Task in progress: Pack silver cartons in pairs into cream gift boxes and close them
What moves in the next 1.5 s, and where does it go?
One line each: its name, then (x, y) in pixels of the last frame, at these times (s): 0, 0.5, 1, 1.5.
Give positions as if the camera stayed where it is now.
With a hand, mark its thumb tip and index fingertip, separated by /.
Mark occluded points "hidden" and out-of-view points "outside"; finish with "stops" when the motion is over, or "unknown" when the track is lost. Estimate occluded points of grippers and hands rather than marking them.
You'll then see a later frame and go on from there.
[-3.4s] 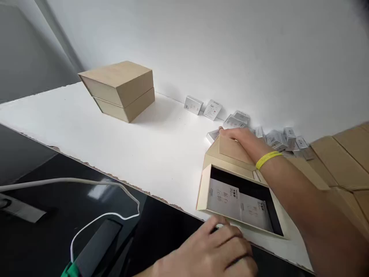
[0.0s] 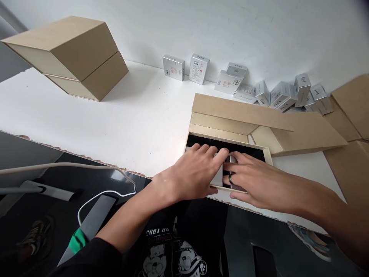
cream gift box: (229, 146) (229, 146) (230, 148) (232, 156)
silver carton: (236, 172) (237, 172) (249, 174) (249, 174)
right hand: (230, 193)/(231, 192) (230, 200)/(230, 192) (261, 138)/(262, 106) (264, 165)/(262, 134)

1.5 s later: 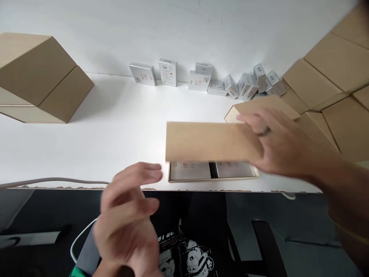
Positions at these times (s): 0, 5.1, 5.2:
cream gift box: (212, 149) (22, 10) (22, 10)
cream gift box: (262, 108) (254, 114) (252, 115)
right hand: (239, 151)/(233, 125) (270, 124)/(288, 118) (270, 124)/(286, 120)

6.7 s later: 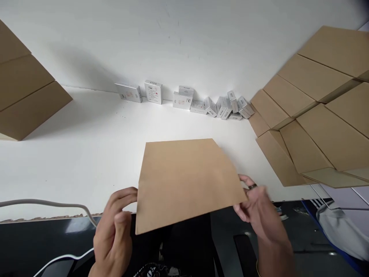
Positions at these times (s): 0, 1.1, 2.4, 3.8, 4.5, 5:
cream gift box: (187, 183) (179, 161) (178, 159) stops
bunch of silver cartons: (224, 107) (219, 103) (229, 146) (232, 149) (232, 150) (238, 150)
left hand: (130, 207)/(144, 197) (155, 193)/(156, 190) (156, 195)/(158, 187) (157, 194)/(159, 186) stops
right hand: (252, 181)/(229, 176) (206, 113)/(218, 103) (224, 166)/(242, 141) (235, 163)/(250, 147) (234, 159)/(224, 142) (231, 170)/(245, 141)

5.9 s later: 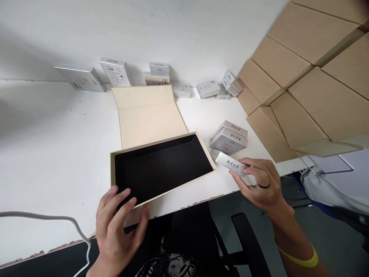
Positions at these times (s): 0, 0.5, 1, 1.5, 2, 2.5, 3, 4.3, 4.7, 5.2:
cream gift box: (159, 158) (157, 158) (155, 156) (156, 156) (157, 156) (157, 156) (157, 158) (158, 165) (144, 173) (148, 176)
bunch of silver cartons: (229, 138) (229, 138) (229, 138) (229, 138) (229, 138) (229, 138) (225, 136) (126, 84) outside (22, 126)
silver carton: (233, 167) (237, 158) (297, 154) (259, 178) (241, 159) (229, 153) (223, 145) hidden hidden hidden
left hand: (142, 201)/(137, 200) (141, 201)/(139, 199) (142, 201)/(140, 196) (142, 201)/(140, 197) (141, 201)/(140, 199) (140, 202)/(138, 200) (142, 201)/(137, 201) (138, 213)/(137, 207) (138, 224)/(138, 212) (136, 225)/(138, 213)
right hand: (232, 170)/(242, 173) (253, 164)/(263, 157) (290, 169)/(282, 154) (275, 173)/(259, 164) (255, 163)/(251, 154) (229, 164)/(247, 153) (221, 152)/(235, 126) (133, 134)/(111, 38) (8, 152)/outside (89, 97)/(100, 97)

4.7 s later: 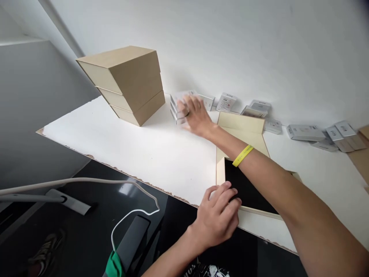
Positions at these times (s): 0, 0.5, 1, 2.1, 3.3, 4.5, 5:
cream gift box: (251, 175) (254, 180) (244, 176) (245, 176) (242, 176) (250, 178) (252, 175)
bunch of silver cartons: (180, 109) (184, 116) hidden (181, 119) (181, 118) (184, 116) (184, 116)
right hand: (180, 127)/(174, 105) (224, 111)/(226, 112) unknown

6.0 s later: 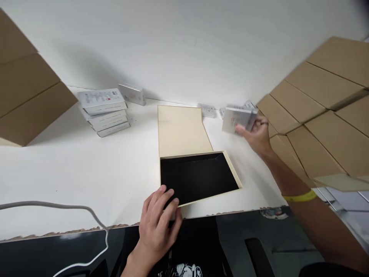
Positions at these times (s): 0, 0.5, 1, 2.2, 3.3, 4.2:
cream gift box: (195, 168) (195, 167) (191, 168) (190, 168) (197, 167) (194, 177)
pair of silver cartons: (238, 119) (251, 157) (263, 165) (242, 155) (211, 116) (132, 119)
left hand: (173, 205)/(178, 201) (175, 202)/(178, 201) (175, 200)/(178, 202) (174, 199)/(176, 206) (177, 205)/(180, 202) (175, 220)/(179, 209)
right hand: (234, 130)/(251, 118) (250, 161)/(258, 154) (274, 180)/(282, 176) (244, 162)/(239, 143) (210, 125)/(209, 103) (146, 123)/(142, 110)

